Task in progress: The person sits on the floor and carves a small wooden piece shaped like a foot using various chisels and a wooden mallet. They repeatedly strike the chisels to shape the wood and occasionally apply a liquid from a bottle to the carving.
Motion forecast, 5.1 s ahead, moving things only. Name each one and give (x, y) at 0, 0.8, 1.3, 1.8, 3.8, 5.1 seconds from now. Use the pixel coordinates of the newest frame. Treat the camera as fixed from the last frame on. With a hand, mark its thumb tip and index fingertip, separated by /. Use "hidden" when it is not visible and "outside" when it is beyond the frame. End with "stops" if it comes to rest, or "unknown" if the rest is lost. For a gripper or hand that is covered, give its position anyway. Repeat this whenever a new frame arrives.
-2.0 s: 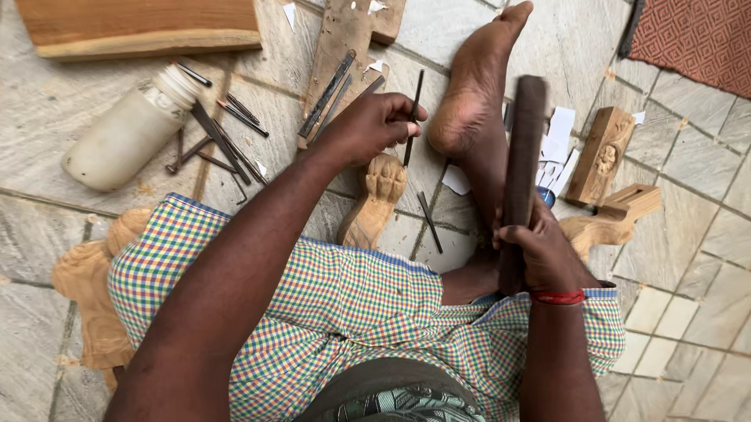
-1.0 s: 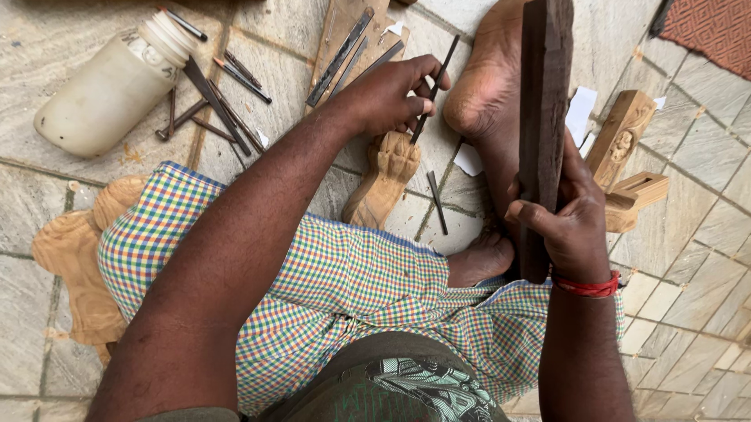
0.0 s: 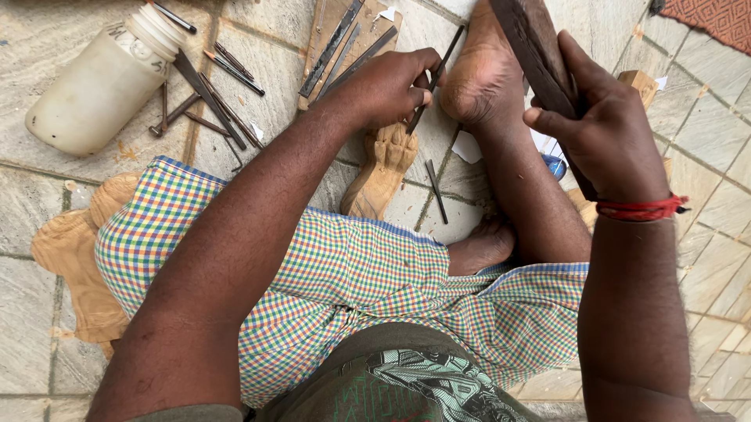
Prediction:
dark wooden mallet stick: (549, 80) (537, 87) (523, 86) (521, 84) (539, 89) (682, 193)
carved wooden paw foot: (380, 171) (380, 171) (380, 171) (380, 171) (380, 171) (432, 187)
thin dark chisel: (435, 79) (431, 84) (429, 83) (427, 86) (412, 85) (447, 207)
left hand: (426, 97)/(436, 81) (418, 96)/(430, 83) (416, 95)/(428, 84) (412, 98)/(424, 91) (400, 106)/(404, 96) (428, 220)/(416, 203)
right hand: (524, 121)/(560, 40) (530, 127)/(556, 58) (525, 138)/(546, 66) (528, 134)/(546, 59) (525, 118)/(539, 86) (682, 191)/(662, 189)

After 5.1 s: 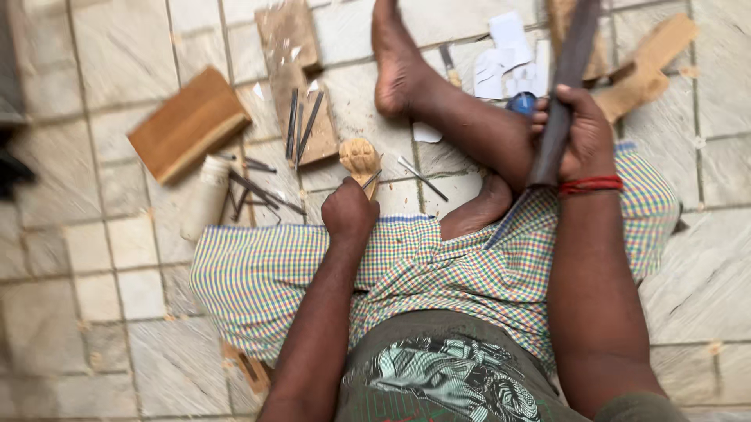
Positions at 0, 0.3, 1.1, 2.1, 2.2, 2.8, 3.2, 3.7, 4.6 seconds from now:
dark wooden mallet stick: (566, 88) (539, 81) (550, 102) (542, 108) (541, 101) (533, 119) (530, 113) (523, 121) (522, 139)
carved wooden paw foot: (360, 173) (372, 137) (353, 115) (369, 98) stops
thin dark chisel: (368, 182) (363, 173) (348, 147) (349, 142) (342, 146) (355, 164) (374, 174) stops
wide flat steel chisel: (291, 123) (291, 123) (291, 123) (291, 123) (291, 123) (291, 123) (291, 123) (291, 101) (332, 150)
left hand: (369, 199)/(353, 189) (366, 152)/(369, 140) (351, 130)/(378, 124) (361, 151)/(349, 146) (353, 156)/(347, 160) (361, 167)/(354, 164) (288, 113)/(278, 113) (288, 121)/(278, 126) (357, 143)/(349, 142)
right hand: (560, 86)/(549, 93) (536, 89)/(530, 93) (546, 113)/(537, 117) (537, 115)/(533, 111) (537, 112)/(533, 109) (529, 115)/(523, 109) (526, 117)/(523, 110) (522, 119)/(516, 113) (521, 123)/(517, 109)

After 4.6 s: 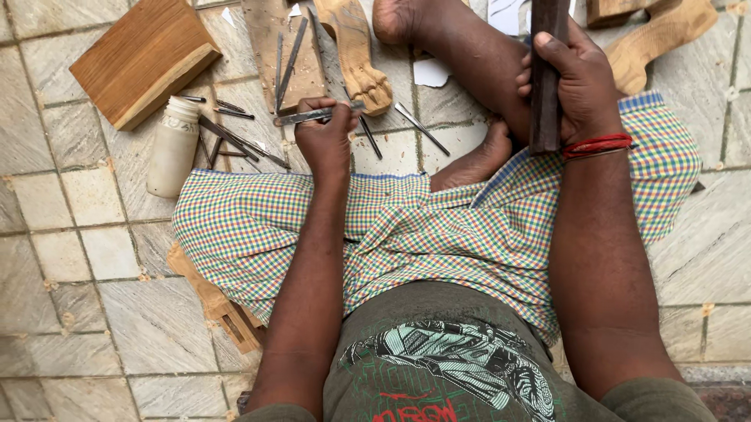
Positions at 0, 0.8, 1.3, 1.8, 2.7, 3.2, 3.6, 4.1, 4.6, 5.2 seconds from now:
dark wooden mallet stick: (547, 59) (448, 51) (363, 76) (377, 81) (366, 74) (375, 94) (486, 61) (462, 68) (368, 93) (368, 93)
wide flat steel chisel: (318, 114) (327, 104) hidden hidden (323, 114) (319, 111) (316, 109) (334, 113) hidden hidden
left hand: (342, 101)/(333, 101) (349, 98)/(346, 101) (352, 102)/(345, 105) (354, 103)/(342, 88) (344, 107)/(343, 114) (363, 112)/(358, 119) (341, 103)/(338, 97) (354, 105)/(353, 103) (359, 113)/(357, 122) (359, 112)/(354, 110)
right hand: (542, 36)/(538, 15) (445, 103)/(475, 14) (371, 89)/(338, 58) (373, 94)/(332, 65) (389, 113)/(367, 44) (390, 122)/(362, 63) (468, 86)/(495, 12) (447, 96)/(467, 33) (395, 124)/(367, 69) (372, 110)/(344, 82)

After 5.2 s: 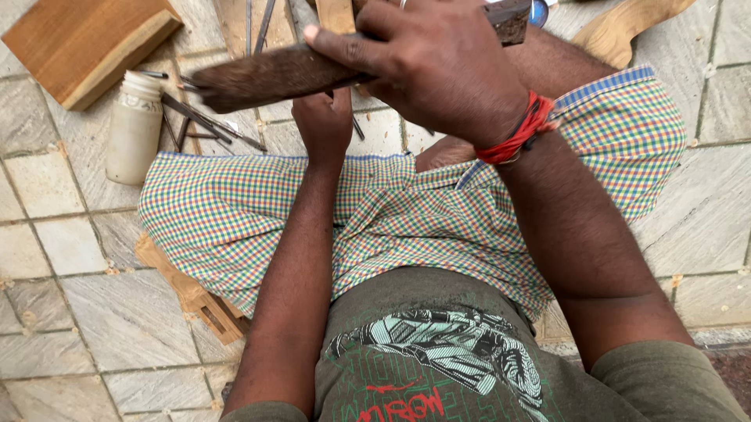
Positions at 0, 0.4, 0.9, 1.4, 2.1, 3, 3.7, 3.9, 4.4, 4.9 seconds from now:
dark wooden mallet stick: (352, 59) (342, 59) (371, 59) (381, 68) (450, 24) (542, 42) (531, 51) (528, 52) (388, 42) (377, 50)
wide flat steel chisel: hidden hidden hidden hidden (315, 75) (341, 90) (323, 62) (327, 61) (346, 68) hidden
left hand: (342, 79)/(336, 77) (343, 79)/(341, 83) (344, 82)/(340, 82) (349, 88)/(342, 81) (337, 76)/(323, 59) (362, 89)/(356, 81) (348, 56)/(343, 56) (352, 58)/(348, 56) (357, 59)/(352, 69) (363, 64)/(355, 66)
right hand: (357, 79)/(323, 46) (352, 76)/(312, 42) (365, 75)/(327, 46) (378, 78)/(344, 62) (450, 79)/outside (527, 32)/outside (516, 34)/outside (510, 37)/outside (421, 88)/(412, 22) (398, 80)/(372, 28)

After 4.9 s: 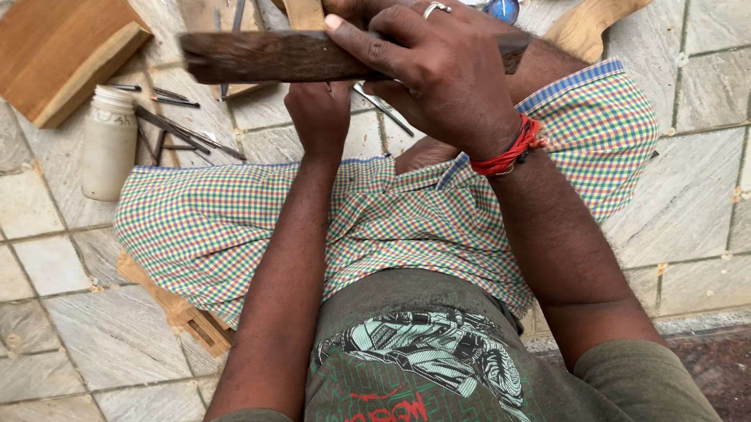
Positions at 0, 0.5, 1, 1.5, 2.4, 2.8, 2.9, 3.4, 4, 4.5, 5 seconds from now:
dark wooden mallet stick: (346, 56) (366, 65) (366, 63) (422, 13) (369, 17) (547, 4) outside (518, 5) (508, 30) (383, 78) (388, 70)
wide flat steel chisel: hidden hidden hidden (297, 77) (289, 100) (285, 110) (279, 120) (267, 87) (350, 51) (352, 67) (361, 63)
left hand: (339, 70)/(331, 72) (343, 73)/(334, 64) (342, 74)/(333, 68) (325, 67)/(323, 65) (365, 98)/(366, 90) (274, 133)/(280, 124) (265, 138)/(271, 133) (295, 110)/(293, 97) (349, 65)/(345, 58) (343, 71)/(347, 56) (349, 66)/(350, 59)
right hand: (370, 85)/(339, 35) (375, 76)/(345, 38) (381, 92)/(358, 30) (424, 65)/outside (413, 84)/outside outside/(535, 4) outside/(535, 7) outside/(512, 8) (502, 16)/outside (384, 122)/(409, 53) (391, 122)/(427, 59)

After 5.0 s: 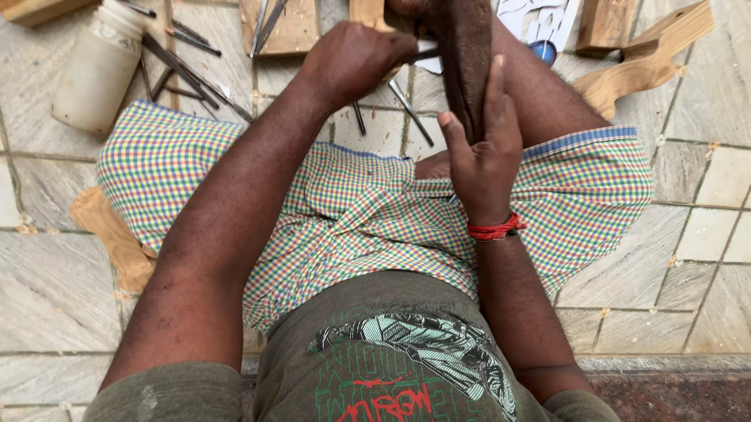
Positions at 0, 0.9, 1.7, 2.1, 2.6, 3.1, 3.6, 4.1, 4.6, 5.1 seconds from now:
dark wooden mallet stick: (466, 64) (568, 76) (563, 68) (540, 78) (491, 12) outside (510, 5) (502, 11) (524, 8) (506, 12)
thin dark chisel: (359, 117) (359, 117) (344, 98) outside outside outside outside outside stops
wide flat steel chisel: (420, 55) (328, 76) (328, 76) hidden hidden hidden hidden hidden hidden hidden
left hand: (399, 55)/(403, 50) (306, 66)/(295, 70) (348, 119)/(337, 122) (376, 19)/(360, 0) (390, 27)/(381, 9) (393, 34)/(386, 10) (395, 38)/(389, 22) (392, 40)/(390, 16) (394, 39)/(403, 5) (388, 35)/(394, 18)
right hand: (447, 114)/(508, 65) (553, 90)/(561, 68) (544, 89)/(561, 58) (515, 98)/(565, 51) (481, 37)/outside (487, 10)/outside (493, 24)/outside (496, 23)/outside (501, 26)/outside (495, 27)/(518, 8)

